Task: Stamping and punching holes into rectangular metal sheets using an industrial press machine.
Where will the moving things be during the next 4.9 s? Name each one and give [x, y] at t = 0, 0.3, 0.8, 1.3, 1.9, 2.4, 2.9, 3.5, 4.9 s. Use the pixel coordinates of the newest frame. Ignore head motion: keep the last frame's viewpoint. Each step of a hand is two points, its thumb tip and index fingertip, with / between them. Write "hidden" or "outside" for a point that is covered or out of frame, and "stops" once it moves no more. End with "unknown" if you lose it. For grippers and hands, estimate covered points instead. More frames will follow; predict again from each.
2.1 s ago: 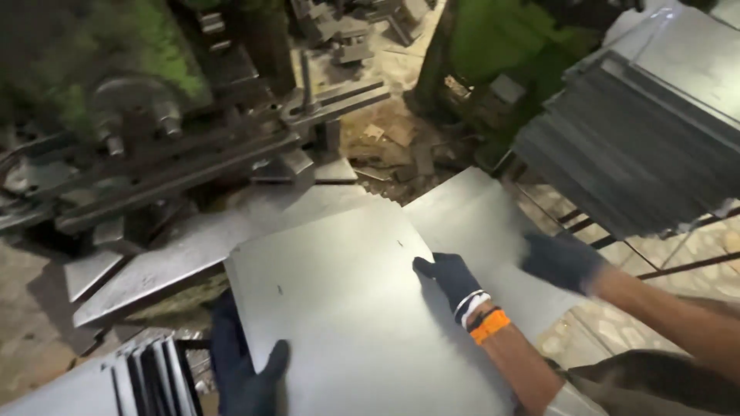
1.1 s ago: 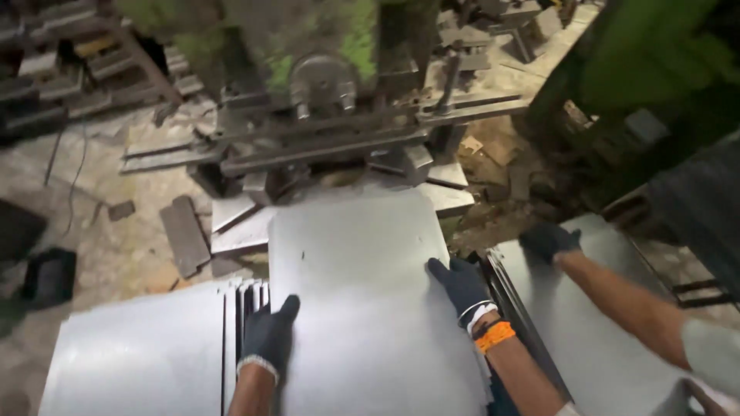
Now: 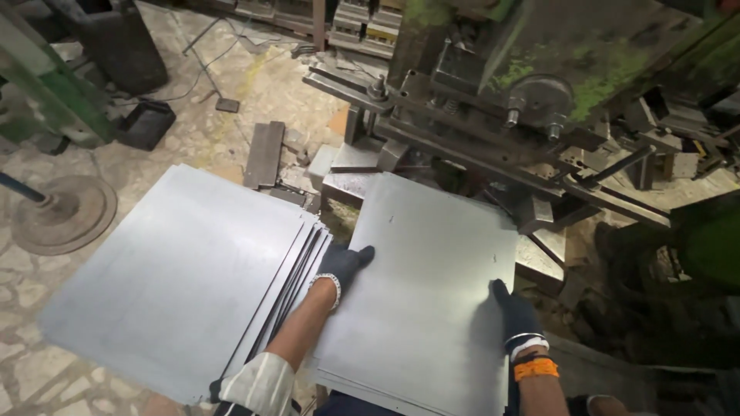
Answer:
stack of punched metal sheets: [422, 295] [420, 297] [427, 294] [441, 311] outside outside outside outside [653, 401]
left hand: [370, 253]/[363, 254] [368, 257]/[360, 254] [398, 254]/[373, 246] [397, 263]/[365, 263] [516, 381]/[485, 360] outside/[575, 390] [575, 413]/[539, 352] [587, 415]/[549, 357] [280, 208]/[252, 197]
right hand: [496, 285]/[502, 306] [497, 291]/[498, 311] [481, 272]/[500, 270] [496, 288]/[501, 302] outside outside outside outside [319, 247]/[327, 239]

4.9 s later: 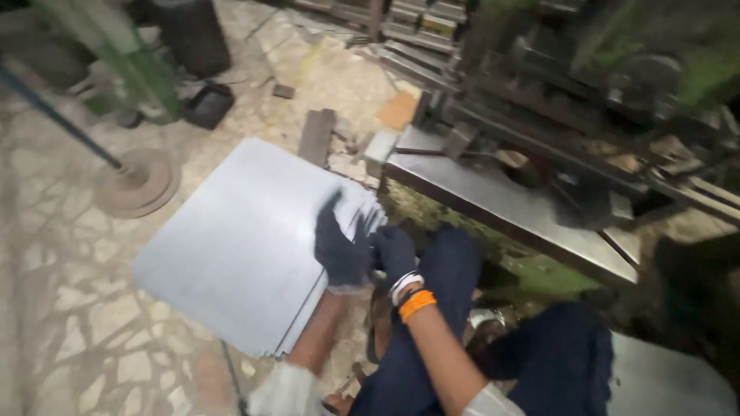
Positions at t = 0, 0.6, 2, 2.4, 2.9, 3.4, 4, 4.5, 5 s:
rectangular metal sheet: [249, 243] [266, 251] [544, 204] [548, 204] [546, 200] [544, 205] [543, 224] [496, 281] [504, 277]
left hand: [356, 202]/[328, 189] [287, 261]/[251, 245] [503, 164]/[482, 160] [511, 157]/[488, 157] [510, 153]/[486, 156] [507, 147]/[479, 150] [496, 193]/[471, 185] [454, 247]/[435, 240] [445, 247]/[436, 243]
right hand: [375, 241]/[382, 233] [337, 256]/[352, 258] [630, 208]/[642, 207] [638, 204]/[647, 203] [634, 201]/[640, 199] [633, 201]/[641, 202] [621, 251]/[617, 247] [554, 285]/[570, 293] [444, 234]/[462, 209]

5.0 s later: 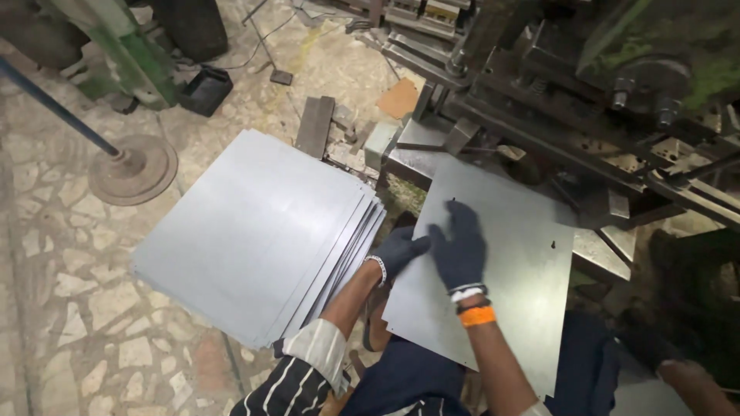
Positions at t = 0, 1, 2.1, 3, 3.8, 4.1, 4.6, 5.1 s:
rectangular metal sheet: [252, 235] [272, 234] [257, 240] [223, 200] [519, 246] [528, 215] [534, 191] [539, 192]
left hand: [431, 240]/[424, 235] [291, 218]/[258, 202] [299, 184]/[273, 151] [159, 141]/[136, 163] [456, 219]/[440, 195] [461, 182]/[455, 166] [498, 145]/[473, 139] [503, 138]/[476, 138]
right hand: [429, 227]/[449, 203] [334, 232]/[350, 237] [326, 256]/[332, 234] [291, 270]/[305, 233] [612, 284]/[623, 274] [618, 252]/[627, 244] [620, 206]/[631, 201] [626, 202]/[634, 199]

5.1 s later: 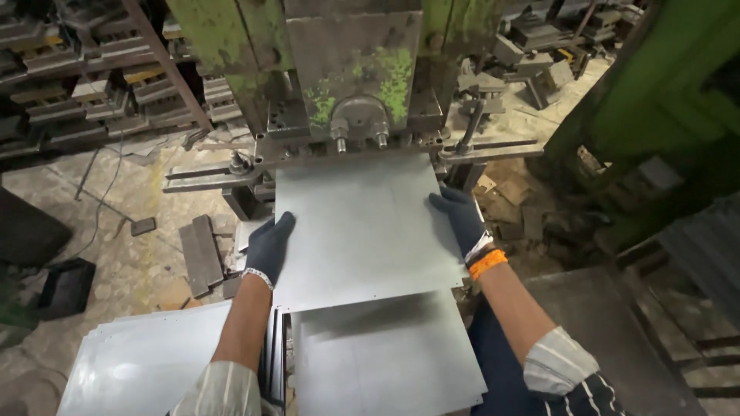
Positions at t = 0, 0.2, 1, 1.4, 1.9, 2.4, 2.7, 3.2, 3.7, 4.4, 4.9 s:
rectangular metal sheet: [364, 229] [362, 228] [374, 274] [382, 346] [386, 362] [384, 335] [378, 379] stops
rectangular metal sheet: [145, 364] [145, 364] [145, 364] [145, 364] [145, 364] [145, 364] [145, 364] outside outside [363, 280] [367, 244]
left hand: [295, 214]/[284, 220] [293, 211]/[282, 218] [303, 281]/[289, 273] [302, 364]/[290, 340] [312, 359]/[292, 340] [319, 324]/[300, 306] [282, 312]/[272, 301] [38, 379]/outside outside/[113, 400] [299, 286]/[289, 271] [301, 225]/[290, 221]
right hand: [425, 198]/[434, 187] [425, 196]/[434, 185] [445, 249]/[449, 233] [454, 314]/[455, 292] [458, 335]/[457, 332] [449, 308]/[454, 306] [406, 299]/[415, 275] [227, 376]/[253, 364] outside/[205, 409] [438, 251]/[447, 238] [428, 200]/[438, 192]

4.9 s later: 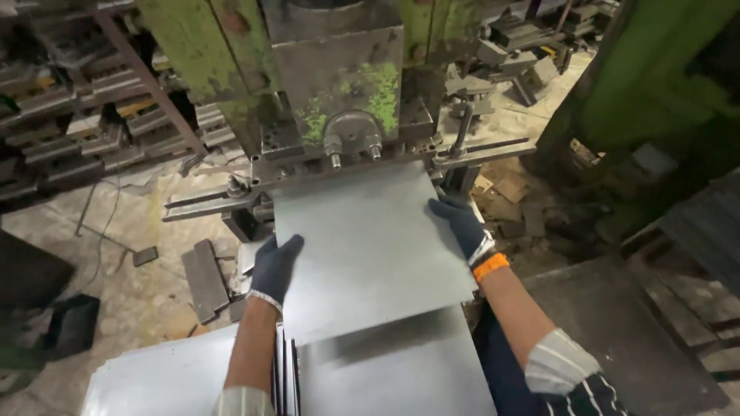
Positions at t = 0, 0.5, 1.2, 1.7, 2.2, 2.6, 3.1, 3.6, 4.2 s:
rectangular metal sheet: [368, 248] [364, 238] [362, 239] [367, 262] [372, 344] [362, 354] stops
rectangular metal sheet: [162, 379] [162, 379] [162, 379] [162, 379] [162, 379] [162, 379] outside outside [368, 276]
left hand: [303, 234]/[292, 230] [299, 222]/[292, 222] [303, 217]/[290, 222] [304, 252]/[290, 250] [289, 338]/[285, 334] [165, 354]/[162, 345] outside outside [301, 321]/[291, 308]
right hand: [426, 202]/[434, 194] [421, 195]/[430, 187] [422, 191]/[427, 187] [430, 225]/[436, 203] [437, 301]/[444, 283] [330, 322]/[330, 312] outside [226, 394]/[243, 379] [433, 249]/[447, 234]

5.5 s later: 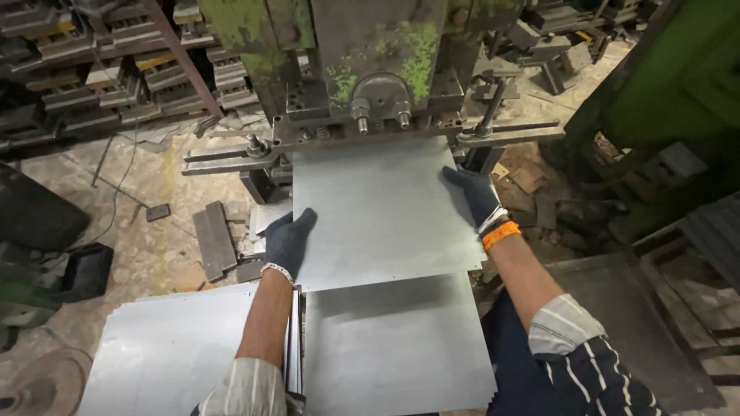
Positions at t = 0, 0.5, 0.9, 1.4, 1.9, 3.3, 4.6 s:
rectangular metal sheet: [382, 211] [381, 211] [395, 281] [386, 311] stops
rectangular metal sheet: [171, 352] [171, 352] [171, 352] [171, 352] outside [306, 386] [383, 225]
left hand: [318, 211]/[305, 214] [316, 205]/[305, 205] [319, 303]/[307, 282] [249, 287]/[241, 276] [6, 366]/outside [233, 378]/[239, 366] [318, 219]/[301, 213]
right hand: [442, 172]/[447, 171] [439, 167]/[444, 162] [460, 244]/[467, 225] [447, 251]/[448, 241] [246, 364]/[246, 351] [386, 224]/[384, 209] [449, 189]/[461, 176]

